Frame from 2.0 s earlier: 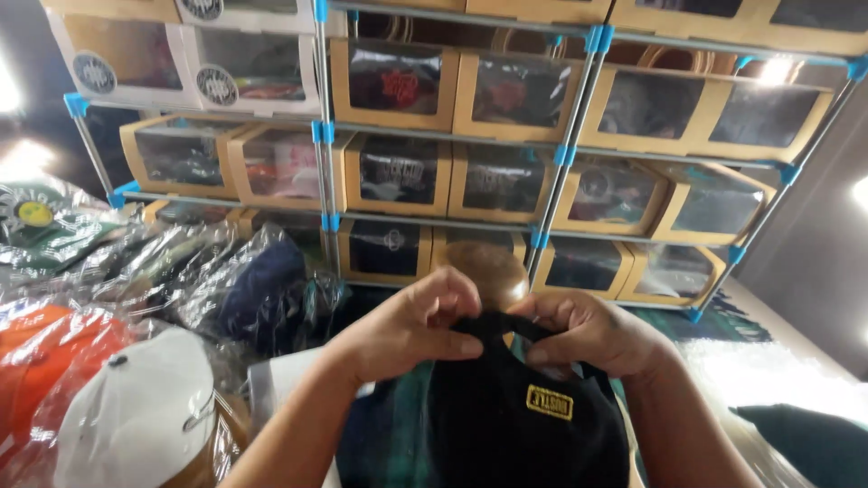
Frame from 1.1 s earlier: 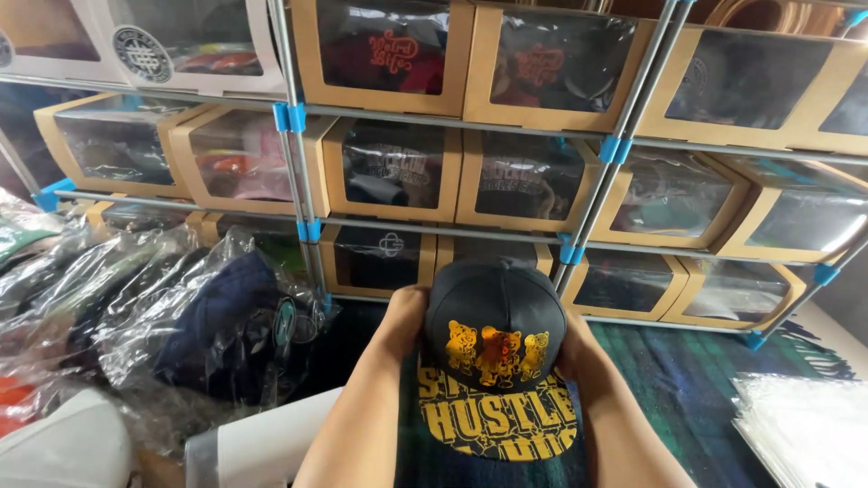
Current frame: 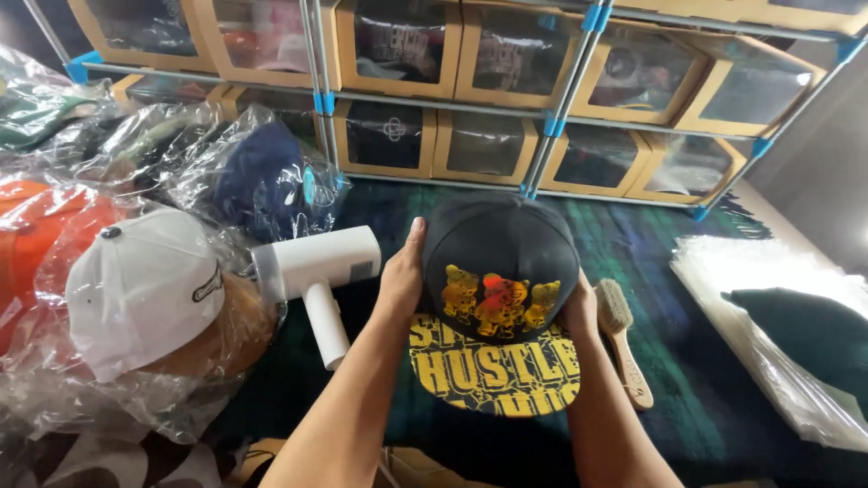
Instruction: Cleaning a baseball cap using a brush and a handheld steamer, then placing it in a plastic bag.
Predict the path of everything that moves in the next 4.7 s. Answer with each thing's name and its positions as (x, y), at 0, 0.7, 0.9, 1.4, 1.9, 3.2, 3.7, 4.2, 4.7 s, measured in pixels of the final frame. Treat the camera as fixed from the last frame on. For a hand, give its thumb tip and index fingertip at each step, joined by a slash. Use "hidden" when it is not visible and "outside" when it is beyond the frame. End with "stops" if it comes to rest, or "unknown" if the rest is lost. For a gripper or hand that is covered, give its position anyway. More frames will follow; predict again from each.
black cap with yellow HUSTLE brim: (496, 301) (499, 309) (500, 311) (507, 315) (526, 312) (522, 315) (518, 316) (513, 315) (509, 323)
wooden brush: (621, 339) (621, 339) (621, 339) (625, 332) (628, 327) (536, 205) (559, 184) (539, 187) (581, 276)
left hand: (420, 227)/(432, 236) (428, 349)/(423, 321) (427, 348)/(424, 320) (472, 232)/(433, 193) (526, 306)/(488, 243) (531, 309)/(466, 248) (532, 306)/(468, 246) (530, 306)/(467, 244) (458, 260)/(468, 225)
right hand: (561, 275)/(562, 260) (559, 355)/(558, 325) (559, 356)/(560, 327) (594, 226)/(572, 213) (606, 349)/(633, 339) (565, 221)/(541, 193) (592, 200)/(569, 179) (567, 185)/(555, 182) (611, 324)/(596, 305)

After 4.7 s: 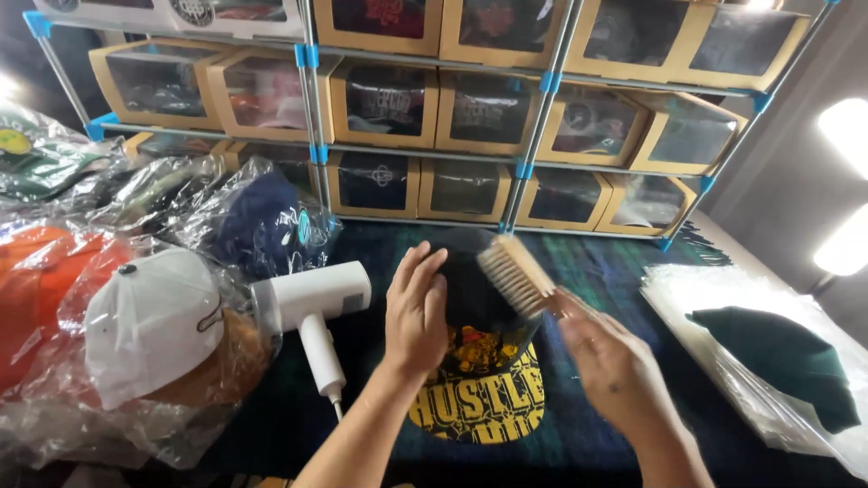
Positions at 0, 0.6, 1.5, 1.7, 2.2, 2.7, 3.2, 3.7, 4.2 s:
wooden brush: (529, 287) (553, 333) (524, 305) (560, 326) (532, 311) (562, 300) (565, 304) (577, 307) (531, 244)
left hand: (433, 283)/(442, 255) (443, 259)/(460, 245) (436, 262)/(442, 241) (436, 264)/(441, 245) (433, 265)/(439, 245) (429, 263)/(436, 242) (430, 265)/(437, 242) (431, 271)/(438, 250) (431, 271)/(437, 249)
right hand: (565, 334)/(554, 320) (571, 390)/(578, 364) (544, 357)/(546, 335) (570, 345)/(555, 364) (558, 366)/(558, 345) (576, 336)/(574, 343) (581, 357)/(581, 338) (588, 342)/(573, 352) (557, 271)/(550, 287)

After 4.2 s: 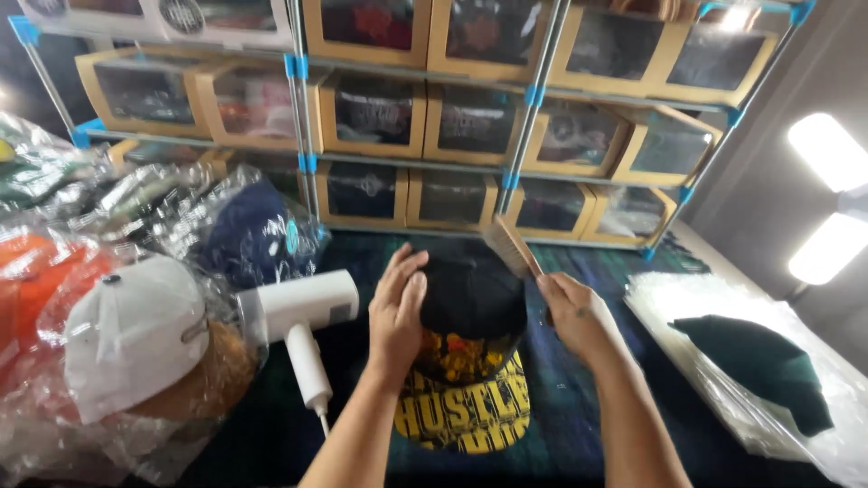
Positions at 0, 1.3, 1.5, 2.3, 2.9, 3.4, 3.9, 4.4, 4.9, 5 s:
black cap with yellow HUSTLE brim: (467, 344) (458, 334) (451, 335) (454, 340) (454, 336) (458, 340) stops
wooden brush: (517, 252) (428, 210) (489, 229) (437, 222) (453, 223) (395, 251) (364, 324) (446, 282) (387, 261) (372, 324)
left hand: (417, 278)/(424, 257) (393, 232)/(395, 220) (465, 230)/(462, 232) (417, 224)/(411, 227) (428, 231)/(424, 230) (366, 290)/(374, 257) (355, 350)/(375, 345) (423, 325)/(423, 273) (384, 311)/(385, 283) (352, 345)/(368, 345)
right hand: (541, 278)/(535, 294) (500, 298)/(501, 276) (469, 322)/(465, 297) (471, 328)/(468, 299) (487, 319)/(480, 299) (487, 256)/(481, 244) (476, 251)/(472, 235) (483, 254)/(480, 235) (528, 282)/(503, 282) (533, 298)/(533, 290)

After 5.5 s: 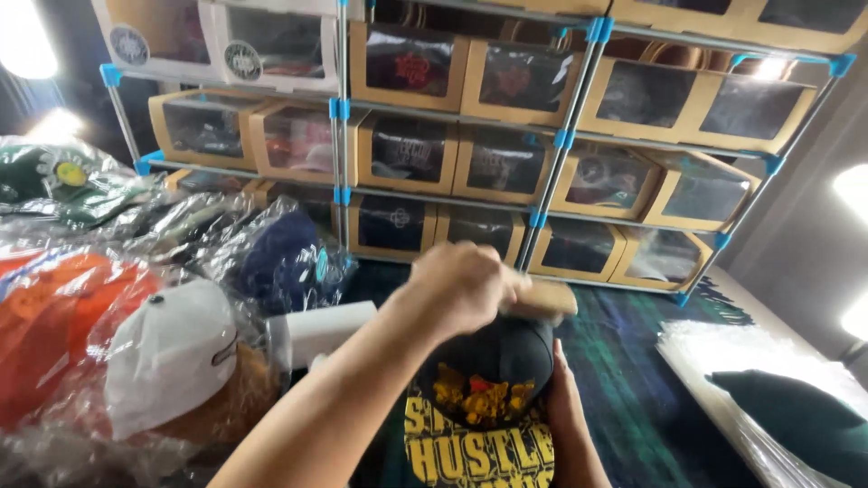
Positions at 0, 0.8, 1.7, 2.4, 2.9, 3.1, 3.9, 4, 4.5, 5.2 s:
black cap with yellow HUSTLE brim: (484, 393) (479, 390) (480, 383) (483, 384) (482, 380) (486, 382) (489, 387) (485, 381) (488, 378) (501, 380)
wooden brush: (536, 296) (536, 284) (489, 257) (465, 250) (401, 302) (434, 289) (477, 275) (441, 267) (400, 353) (509, 304)
left hand: (500, 304)/(523, 286) (497, 286)/(512, 264) (449, 267)/(457, 275) (429, 255)/(433, 262) (376, 340)/(377, 331) (414, 326)/(411, 297) (437, 299)/(457, 275) (410, 295)/(421, 292) (374, 397)/(399, 389) (505, 373)/(476, 339)
right hand: (556, 341)/(529, 330) (557, 340)/(547, 331) (525, 345)/(548, 310) (533, 333)/(555, 306) (539, 333)/(558, 310) (539, 334)/(556, 312) (548, 324)/(557, 311) (552, 327)/(559, 315) (560, 325)/(561, 319) (534, 357)/(532, 310)

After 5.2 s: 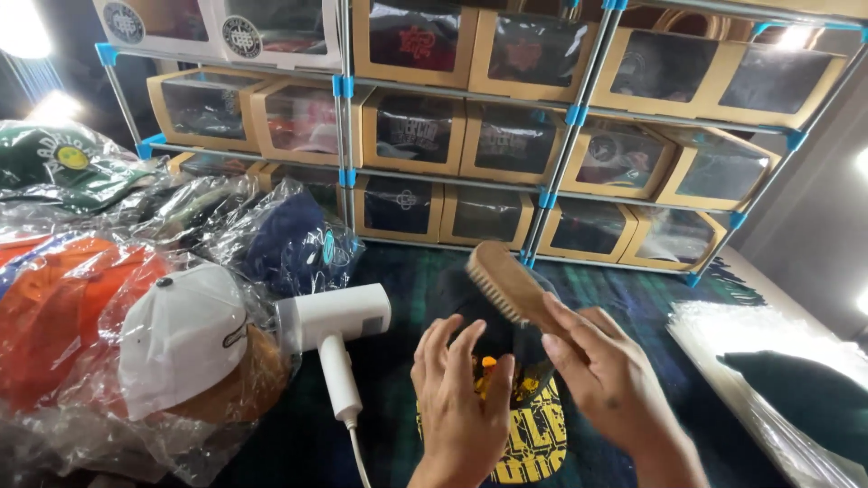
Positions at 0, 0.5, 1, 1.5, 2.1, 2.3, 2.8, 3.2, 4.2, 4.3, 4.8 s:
black cap with yellow HUSTLE brim: (510, 369) (497, 364) (491, 368) (501, 368) (498, 373) (501, 373) (498, 373) stops
wooden brush: (518, 293) (555, 298) (589, 303) (474, 424) (544, 463) (579, 426) (621, 384) (600, 357) (589, 375) (600, 351) (579, 345)
left hand: (513, 361)/(485, 327) (514, 377)/(466, 326) (452, 423)/(417, 378) (432, 444)/(458, 430) (450, 449)/(473, 446) (450, 451)/(473, 447) (450, 450)/(468, 442) (450, 455)/(461, 449) (449, 446)/(453, 448) (450, 449)/(454, 447) (447, 447)/(447, 453)
right hand: (544, 346)/(541, 299) (574, 338)/(568, 339) (619, 339)/(623, 308) (505, 464)/(504, 420) outside/(578, 474) (613, 464)/(616, 431) (645, 425)/(645, 404) (606, 402)/(590, 405) (600, 404)/(585, 424) (611, 401)/(604, 406) (587, 366)/(578, 385)

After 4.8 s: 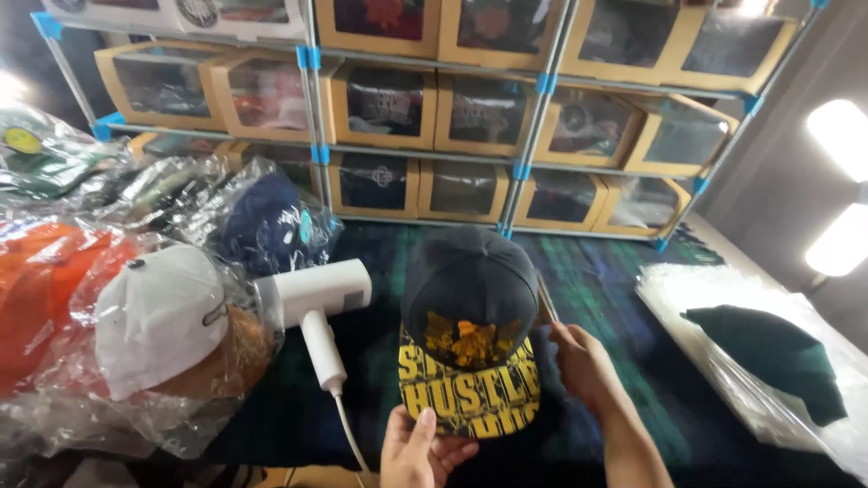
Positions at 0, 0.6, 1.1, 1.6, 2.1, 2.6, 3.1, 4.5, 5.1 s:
wooden brush: (547, 304) (578, 320) (580, 325) (583, 334) stops
white handheld steamer: (313, 302) (312, 299) (311, 243) (454, 167) (512, 176) (506, 175) (510, 176) (386, 188) (427, 170)
left hand: (426, 406)/(427, 411) (327, 341)/(294, 332) (319, 282)/(316, 280) (411, 177)/(408, 163) (473, 174)/(469, 171) (466, 172)/(462, 170) (469, 176)/(466, 171) (344, 217)/(351, 203) (383, 179)/(388, 177)
right hand: (555, 322)/(548, 341) (588, 347)/(589, 337) (523, 280)/(528, 252) (494, 269)/(516, 238) (506, 264)/(519, 239) stops

